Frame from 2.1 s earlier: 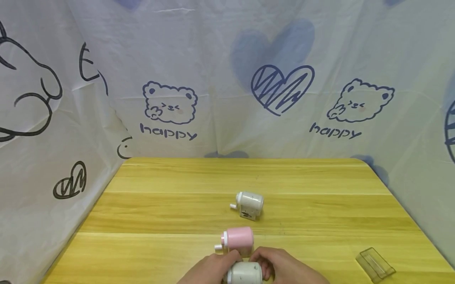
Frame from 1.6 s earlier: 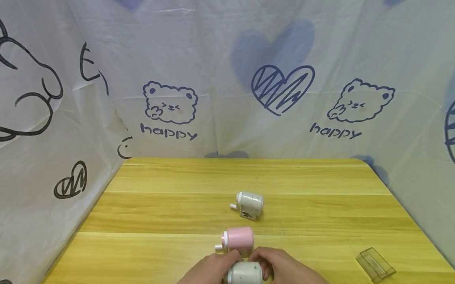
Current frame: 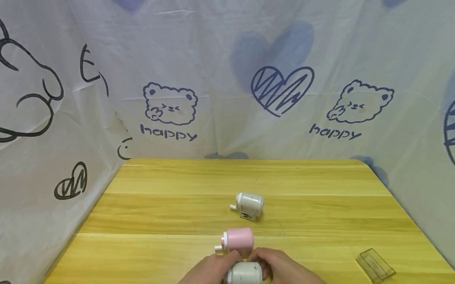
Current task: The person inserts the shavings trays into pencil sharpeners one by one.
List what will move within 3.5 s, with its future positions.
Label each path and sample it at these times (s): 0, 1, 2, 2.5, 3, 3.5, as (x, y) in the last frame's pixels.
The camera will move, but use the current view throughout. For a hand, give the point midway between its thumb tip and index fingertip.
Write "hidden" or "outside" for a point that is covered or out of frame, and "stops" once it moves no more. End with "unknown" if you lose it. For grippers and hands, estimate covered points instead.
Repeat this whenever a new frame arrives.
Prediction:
white pencil sharpener: (245, 274) (246, 274) (245, 273) (246, 273) (252, 269) (288, 244)
left hand: (242, 273) (242, 272) (242, 270) (244, 270) (246, 266) (221, 233)
right hand: (248, 269) (247, 269) (246, 267) (244, 270) (253, 266) (286, 247)

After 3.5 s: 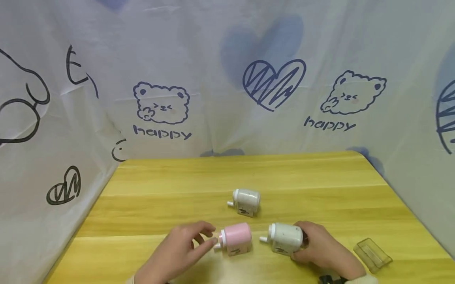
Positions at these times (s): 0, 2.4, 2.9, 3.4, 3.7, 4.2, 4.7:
white pencil sharpener: (246, 202) (250, 275) stops
clear shavings tray: (373, 255) (352, 250) (320, 265) (278, 273) (273, 275) (270, 275) (268, 275)
left hand: (218, 231) (244, 274) (241, 274) (241, 278) stops
right hand: (285, 241) (349, 251) (319, 261) (283, 269) (273, 269) (269, 269) (264, 269)

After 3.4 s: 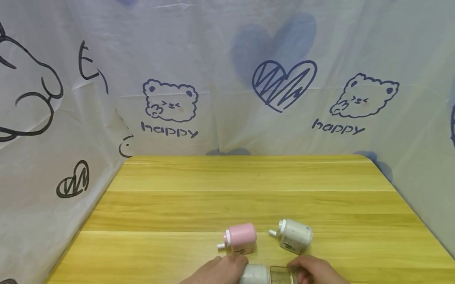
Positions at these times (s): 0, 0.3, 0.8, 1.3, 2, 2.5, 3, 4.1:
clear shavings tray: (283, 275) (278, 277) (275, 276) (273, 277) (272, 277) (271, 277) hidden hidden
right hand: (287, 271) (277, 271) (273, 271) (268, 270) (266, 271) (264, 270) (261, 271) unknown

